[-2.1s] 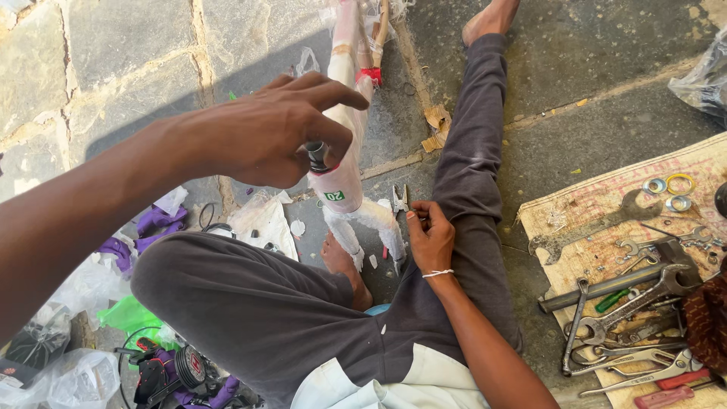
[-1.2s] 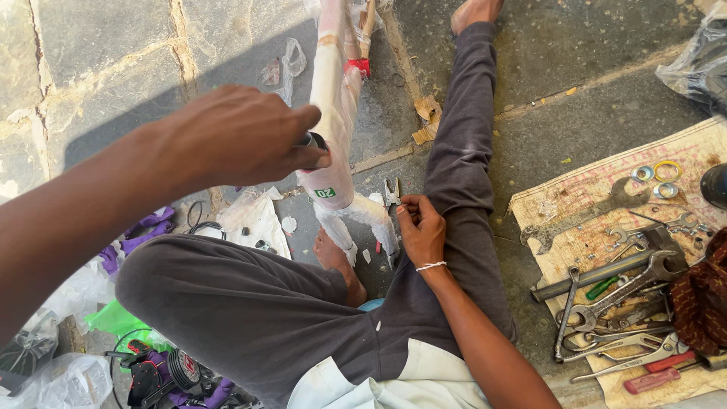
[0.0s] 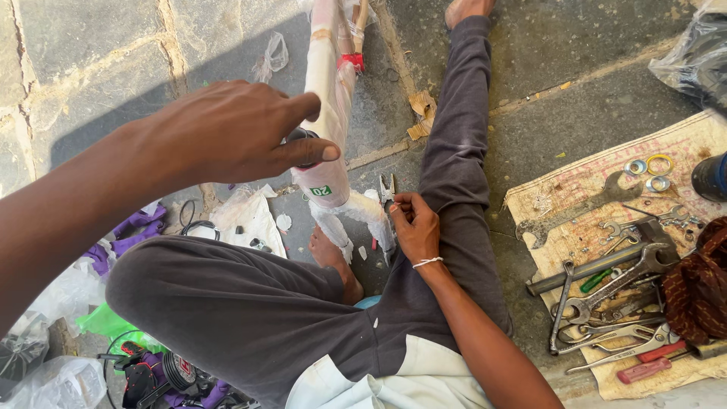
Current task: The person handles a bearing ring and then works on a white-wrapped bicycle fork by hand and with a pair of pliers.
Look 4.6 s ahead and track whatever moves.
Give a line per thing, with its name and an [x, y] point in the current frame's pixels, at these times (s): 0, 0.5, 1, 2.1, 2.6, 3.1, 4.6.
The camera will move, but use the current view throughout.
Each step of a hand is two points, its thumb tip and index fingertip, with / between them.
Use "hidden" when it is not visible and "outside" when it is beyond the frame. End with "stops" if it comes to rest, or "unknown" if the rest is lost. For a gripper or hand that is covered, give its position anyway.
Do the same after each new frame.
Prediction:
white-wrapped bicycle frame with fork: [325, 173] [323, 175] [326, 173] [308, 175] [332, 147] [331, 142] [309, 154]
black threaded bearing ring: [302, 142] [308, 151] [314, 147] [310, 151] [326, 132] [337, 122] [284, 141]
left hand: [307, 158]/[302, 132] [310, 161]/[295, 142] [322, 159]/[295, 149] [236, 137]/[211, 90] [372, 199]/[341, 163] [374, 206]/[315, 163] [389, 187]/[340, 174]
right hand: [393, 207]/[396, 201] [393, 210]/[396, 204] [395, 210]/[398, 203] [343, 160]/[344, 126] [324, 152]/[341, 124] [334, 138]/[350, 103] [314, 154]/[303, 127]

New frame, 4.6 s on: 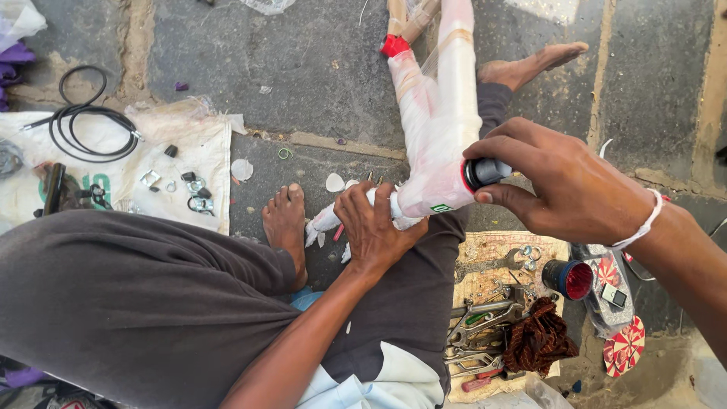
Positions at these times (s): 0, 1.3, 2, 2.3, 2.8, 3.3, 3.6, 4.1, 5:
white-wrapped bicycle frame with fork: [441, 176] [434, 178] [473, 192] [473, 192] [473, 192] [473, 192] [473, 192] [461, 173] [470, 174]
black threaded bearing ring: [476, 174] [515, 178] [515, 178] [515, 178] [515, 178] [515, 178] [515, 178] [497, 170] [502, 173]
crumpled brown paper scrap: hidden [438, 129] [432, 249] [420, 253] [398, 261] [372, 270] [333, 199] [233, 18] hidden
left hand: [424, 215]/[389, 180] [421, 232]/[382, 187] [447, 247]/[444, 255] [447, 276]/[450, 266] [404, 276]/[419, 261] [379, 243]/[382, 262] [373, 124]/[339, 62] [426, 223]/[412, 191] [436, 223]/[426, 192]
right hand: [485, 201]/[475, 157] [428, 143]/[447, 119] [437, 280]/[430, 267] [417, 291]/[415, 282] [433, 264]/[418, 243] [480, 316]/[428, 289] [515, 201]/[544, 154] [497, 196]/[492, 153] [525, 182]/[538, 170]

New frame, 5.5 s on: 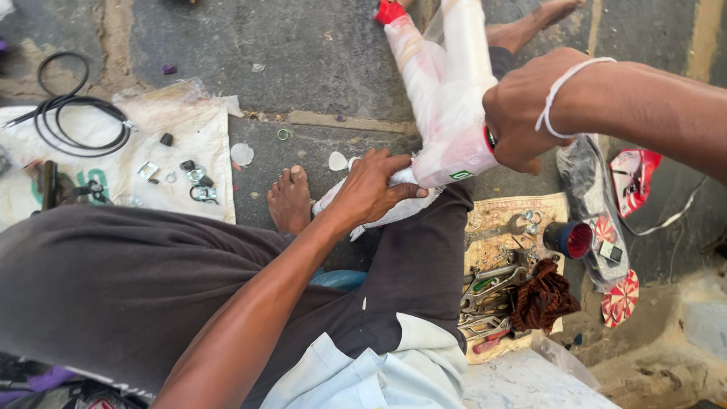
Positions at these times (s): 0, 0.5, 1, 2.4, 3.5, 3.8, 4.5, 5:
white-wrapped bicycle frame with fork: [458, 142] [455, 145] [461, 144] [408, 160] [418, 147] [418, 147] [428, 129] [426, 135]
black threaded bearing ring: [491, 136] [487, 137] [493, 135] [458, 128] stops
silver groove-joint pliers: [483, 329] [483, 329] [483, 329] [471, 336] [564, 247] [525, 218] [525, 166] [496, 130]
left hand: [428, 199]/[417, 171] [428, 196]/[412, 176] [432, 197]/[418, 175] [378, 201]/[350, 170] [498, 235]/[507, 242] [500, 223]/[504, 225] [414, 188]/[384, 139] [416, 195]/[379, 149]
right hand: [523, 156]/[541, 146] [519, 158]/[532, 146] [525, 163]/[533, 140] [480, 326]/[484, 338] [528, 278]/[528, 262] [465, 296]/[488, 258] [541, 222]/[541, 167] [547, 196]/[537, 142]

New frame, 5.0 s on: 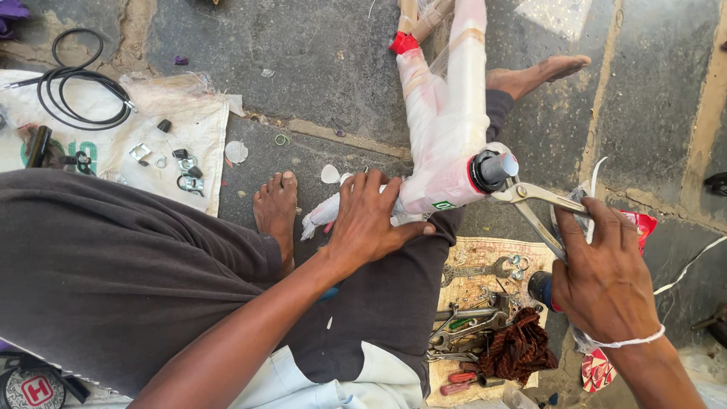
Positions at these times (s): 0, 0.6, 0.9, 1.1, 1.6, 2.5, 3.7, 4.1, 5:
silver groove-joint pliers: [529, 200] [532, 203] [532, 200] [531, 191] [530, 178] [531, 189] [523, 209] [530, 196] [522, 208]
right hand: [561, 259]/[559, 205] [560, 252]/[554, 206] [571, 234]/[554, 199] [577, 229]/[554, 197] [579, 200]/[578, 179] [573, 205]/[560, 174] [561, 263]/[572, 246] [565, 241]/[567, 222] [568, 262]/[578, 255]

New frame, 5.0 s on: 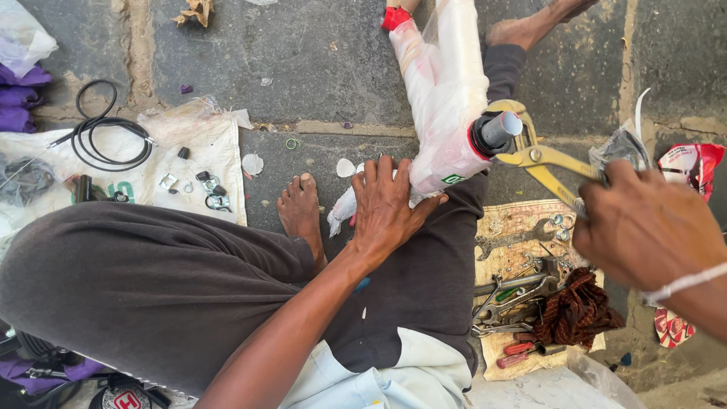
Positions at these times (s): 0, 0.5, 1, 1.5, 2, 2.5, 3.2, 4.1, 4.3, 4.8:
white-wrapped bicycle frame with fork: [449, 148] [457, 149] [456, 152] [458, 150] [451, 156] [450, 153] [451, 151] [452, 156] [451, 158] [451, 182]
black threaded bearing ring: [485, 136] [496, 139] [496, 143] [492, 144] [492, 144] [486, 143] [488, 138] [488, 148] [490, 143] [500, 160]
silver groove-joint pliers: [544, 164] [556, 158] [548, 128] [540, 178] [558, 151] [540, 139] [536, 182] [544, 155] [539, 172] [555, 194]
left hand: [447, 202]/[412, 163] [447, 203]/[412, 165] [446, 205]/[412, 166] [447, 201]/[413, 164] [443, 208]/[409, 169] [442, 206]/[408, 167] [443, 202]/[407, 166] [443, 206]/[406, 169] [443, 210]/[407, 170] [441, 233]/[405, 178]
right hand: [598, 212]/[610, 204] [598, 200]/[602, 181] [601, 135]/[595, 107] [570, 235]/[589, 233] [604, 191]/[594, 139] [580, 152]/[572, 124] [568, 240]/[594, 245] [590, 188]/[595, 161] [581, 234]/[586, 221] [546, 253]/[577, 235]

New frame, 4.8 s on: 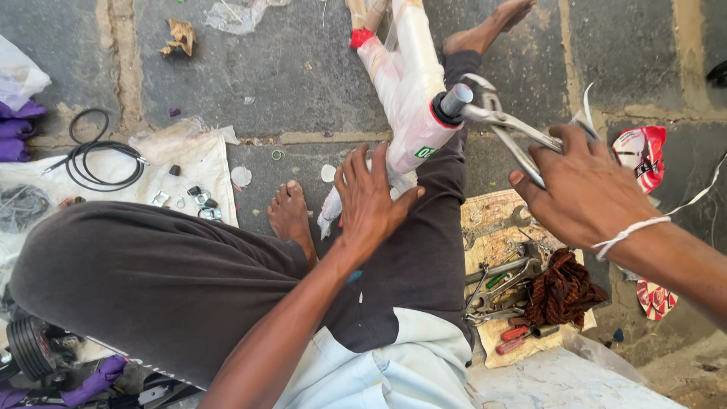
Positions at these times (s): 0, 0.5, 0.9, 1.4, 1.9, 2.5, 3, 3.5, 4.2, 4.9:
white-wrapped bicycle frame with fork: [418, 130] [425, 108] [425, 108] [396, 125] [390, 129] [386, 129] [387, 134] [385, 132] [393, 104] [380, 126]
black threaded bearing ring: [446, 110] [446, 110] [446, 110] [441, 85] [444, 84] [450, 79] [459, 78] [453, 87] [459, 84] [451, 82]
silver groove-joint pliers: [507, 127] [404, 216] [431, 199] [445, 153] [449, 149] [441, 149] [455, 146] [450, 150] [431, 135] [447, 149]
left hand: [422, 187]/[382, 143] [409, 232]/[423, 222] [414, 196]/[427, 207] [399, 174]/[372, 155] [403, 178]/[373, 158] [398, 176]/[374, 160] [400, 179]/[372, 165] [399, 180]/[370, 168] [401, 183]/[368, 169] [393, 179]/[368, 163]
right hand: [509, 176]/[533, 161] [459, 249]/[452, 245] [425, 288]/[431, 281] [495, 248]/[452, 221] [500, 251]/[466, 229] [494, 244]/[443, 223] [498, 198]/[473, 217] [482, 188]/[440, 222] [423, 177]/[379, 185] [477, 195]/[454, 222]

